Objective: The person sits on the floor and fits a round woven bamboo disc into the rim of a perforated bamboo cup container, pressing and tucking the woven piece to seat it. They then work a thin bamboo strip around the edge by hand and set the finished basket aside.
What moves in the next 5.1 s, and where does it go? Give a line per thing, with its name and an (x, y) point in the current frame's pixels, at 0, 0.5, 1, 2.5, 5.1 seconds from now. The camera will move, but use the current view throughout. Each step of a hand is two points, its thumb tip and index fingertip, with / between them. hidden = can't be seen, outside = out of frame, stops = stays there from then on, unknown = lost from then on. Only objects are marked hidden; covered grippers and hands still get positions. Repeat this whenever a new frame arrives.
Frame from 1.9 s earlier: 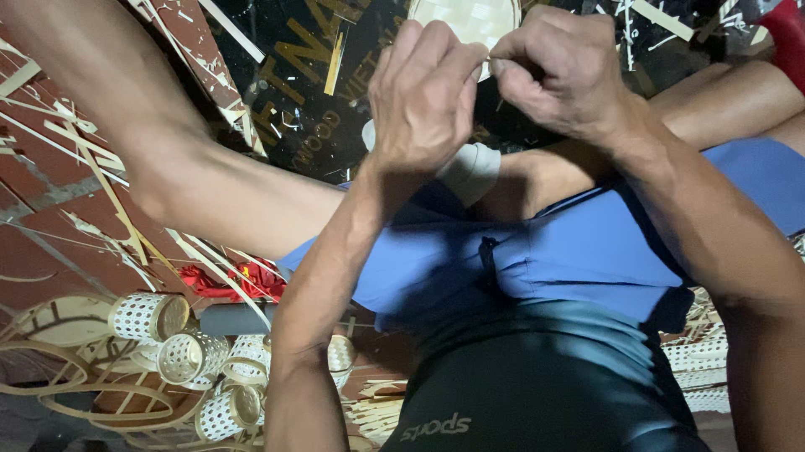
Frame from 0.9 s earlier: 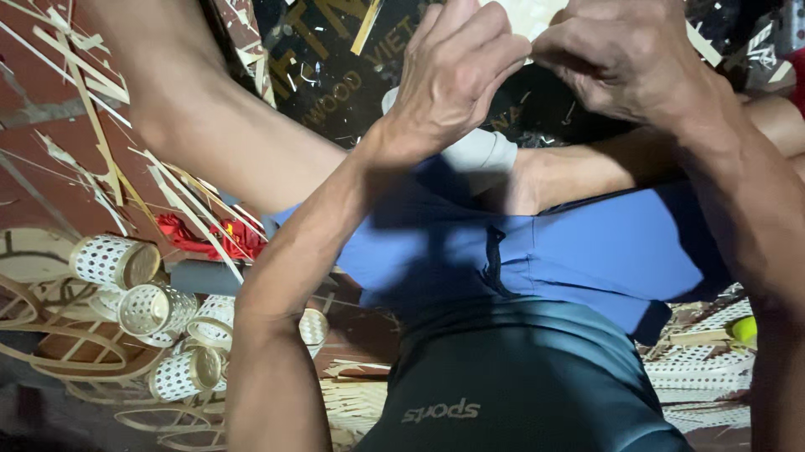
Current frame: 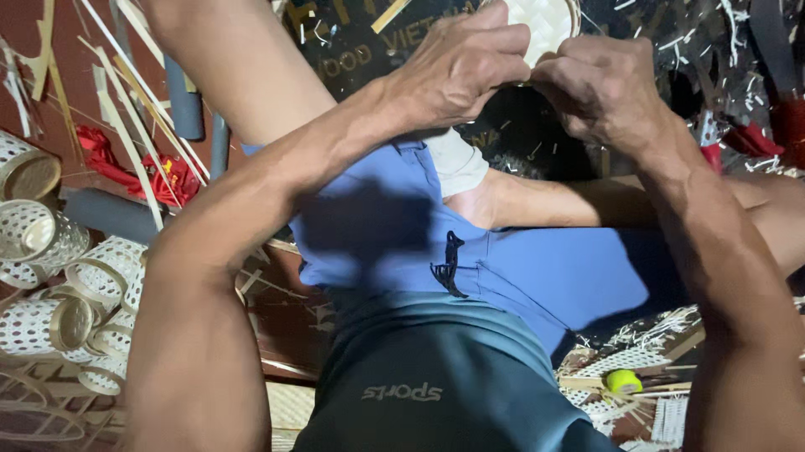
perforated bamboo cup basket with woven disc base: (541, 28) (512, 35) (499, 67) (490, 100) (479, 120)
left hand: (498, 82)/(515, 78) (506, 85)/(516, 53) (515, 22)/(518, 7) (483, 58)/(497, 41) unknown
right hand: (548, 83)/(544, 77) (541, 80)/(543, 76) (547, 50)/(541, 39) (522, 69)/(518, 58) (532, 112)/(525, 106)

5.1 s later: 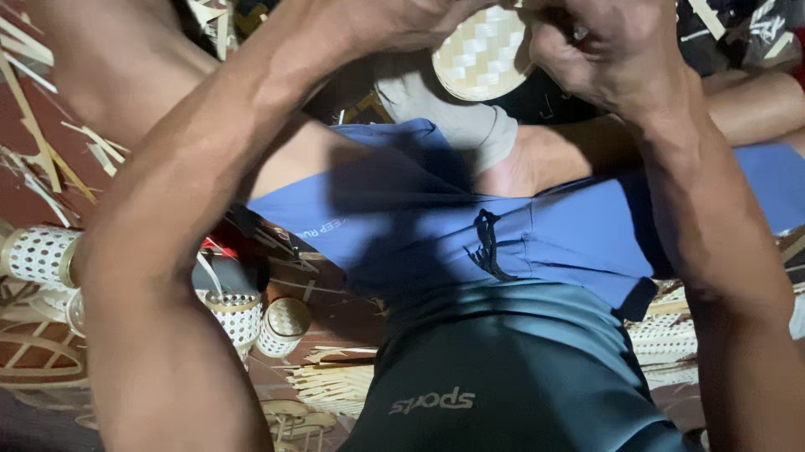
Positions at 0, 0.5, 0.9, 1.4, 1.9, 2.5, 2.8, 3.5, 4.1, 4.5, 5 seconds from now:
perforated bamboo cup basket with woven disc base: (484, 53) (484, 54) (485, 49) (486, 48) (485, 47) (490, 46) (488, 50) (486, 59) (491, 67) (489, 87) (493, 66)
right hand: (552, 19)/(540, 15) (556, 23)/(538, 18) (548, 15)/(548, 9) (531, 9)/outside outside/(537, 2) (532, 3)/outside (525, 4)/outside (522, 13)/(536, 6) (521, 30)/(546, 25) (508, 32)/(548, 24) (537, 19)/(537, 12)

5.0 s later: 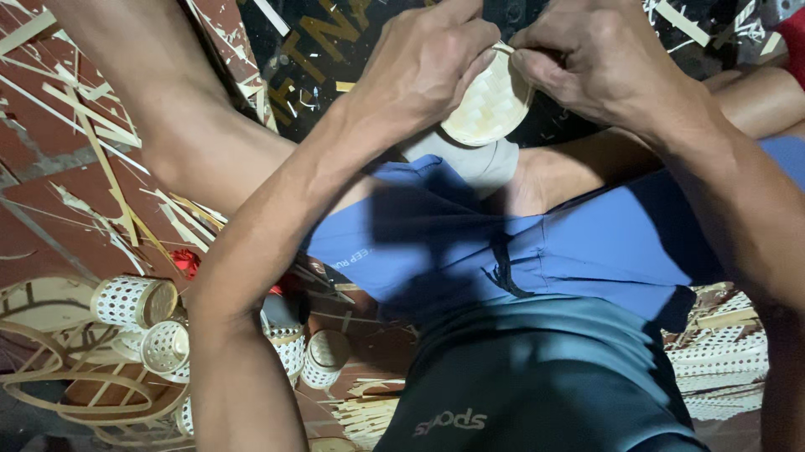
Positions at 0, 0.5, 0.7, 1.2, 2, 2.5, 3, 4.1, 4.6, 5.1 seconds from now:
perforated bamboo cup basket with woven disc base: (488, 100) (490, 98) (489, 105) (492, 98) (493, 88) (503, 101) (502, 104) (523, 115) (520, 96) (523, 113)
left hand: (494, 59)/(490, 43) (463, 76)/(501, 33) (470, 78)/(506, 38) (484, 67)/(508, 29) (471, 58)/(481, 22) (491, 59)/(487, 50) (487, 65)/(483, 47) (519, 78)/(513, 70) (474, 123)/(468, 90) (516, 96)/(513, 63)
right hand: (522, 56)/(521, 50) (531, 79)/(533, 64) (534, 70)/(535, 72) (527, 57)/(542, 69) (515, 43)/(516, 29) (518, 57)/(529, 48) (511, 54)/(532, 47) (546, 74)/(564, 75) (595, 66)/(590, 63) (559, 81)/(557, 72)

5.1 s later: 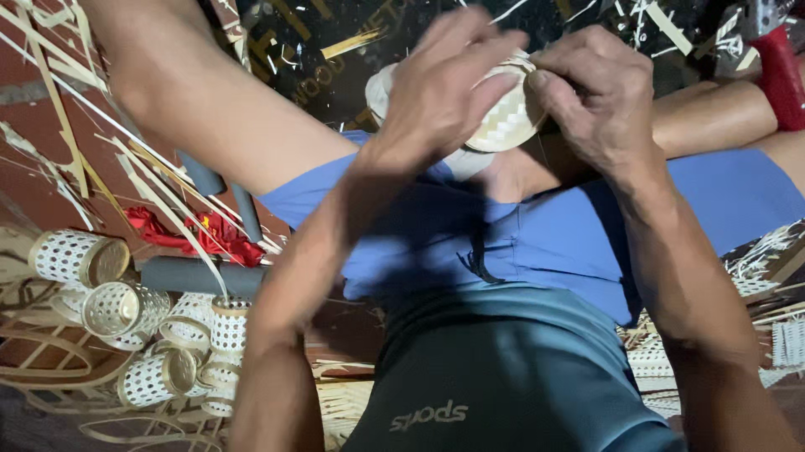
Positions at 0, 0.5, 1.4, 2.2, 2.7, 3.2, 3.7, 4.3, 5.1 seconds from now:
perforated bamboo cup basket with woven disc base: (507, 105) (512, 117) (494, 105) (489, 109) (479, 127) (473, 87) (505, 19) (506, 31) (517, 36)
left hand: (502, 86)/(503, 51) (511, 72)/(508, 71) (487, 156)/(489, 144) (487, 112)/(490, 86) (491, 92)/(482, 82) (438, 83)/(436, 53) (442, 82)/(443, 63) (461, 52)/(454, 22) (469, 59)/(467, 34)
right hand: (545, 78)/(544, 68) (541, 76)/(550, 78) (492, 173)/(522, 158) (519, 107)/(513, 91) (505, 97)/(504, 84) (507, 75)/(513, 62) (558, 53)/(555, 43) (554, 24)/(557, 15) (586, 23)/(579, 16)

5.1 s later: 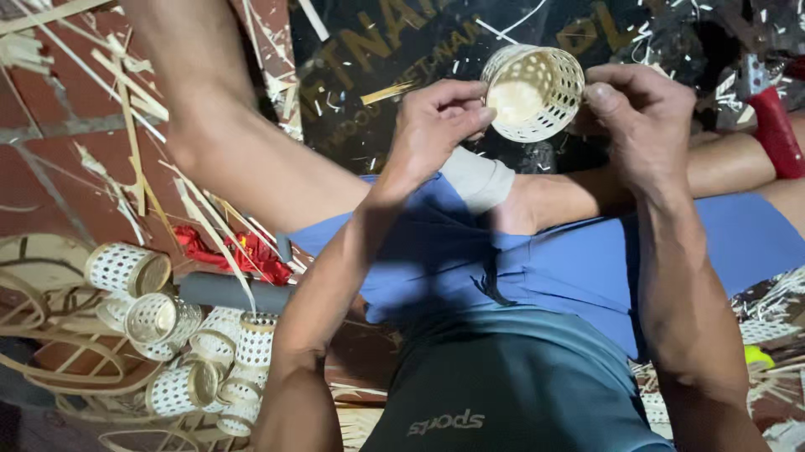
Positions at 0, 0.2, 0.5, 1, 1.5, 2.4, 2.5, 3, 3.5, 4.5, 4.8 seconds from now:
perforated bamboo cup basket with woven disc base: (532, 93) (544, 97) (539, 105) (537, 92) (537, 88) (545, 126) (540, 130) (538, 141) (548, 135) (563, 191) (567, 200)
left hand: (489, 111)/(488, 89) (504, 121)/(501, 99) (507, 131)/(498, 105) (534, 168)/(528, 123) (538, 129)/(523, 131) (504, 162)/(503, 70) (508, 163)/(508, 68) (484, 156)/(492, 89) (463, 123)/(505, 88) (495, 146)/(539, 123) (503, 137)/(557, 136)
right hand: (593, 84)/(587, 77) (598, 91)/(590, 86) (594, 95)/(588, 94) (593, 92)/(585, 77) (576, 98)/(569, 76) (597, 88)/(594, 63) (597, 93)/(594, 71) (566, 130)/(568, 107) (562, 122)/(564, 102) (709, 60)/(646, 48) (696, 55)/(627, 67)

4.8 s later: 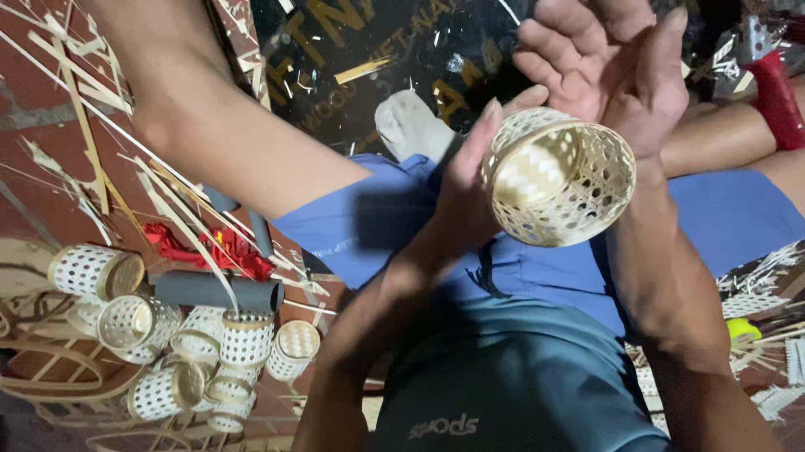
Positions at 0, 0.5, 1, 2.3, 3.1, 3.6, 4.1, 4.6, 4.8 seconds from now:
perforated bamboo cup basket with woven disc base: (557, 176) (594, 186) (574, 173) (545, 44) stops
long grey pipe with yellow strip: (219, 198) (219, 198) (219, 198) hidden hidden (169, 110) (668, 83) outside outside
left hand: (488, 111)/(545, 108) (527, 153)/(547, 112) (493, 125)/(545, 99) outside (464, 107)/(441, 43) (207, 122)/(166, 117) (440, 193)/(462, 124) (488, 255)/(491, 177) (503, 177)/(493, 148)
right hand: (696, 10)/(621, 26) (712, 18)/(631, 15) (746, 10)/outside (617, 49)/(629, 23) outside (525, 32)/(514, 17) (745, 202)/(693, 164) outside/(766, 163) outside/(774, 147)

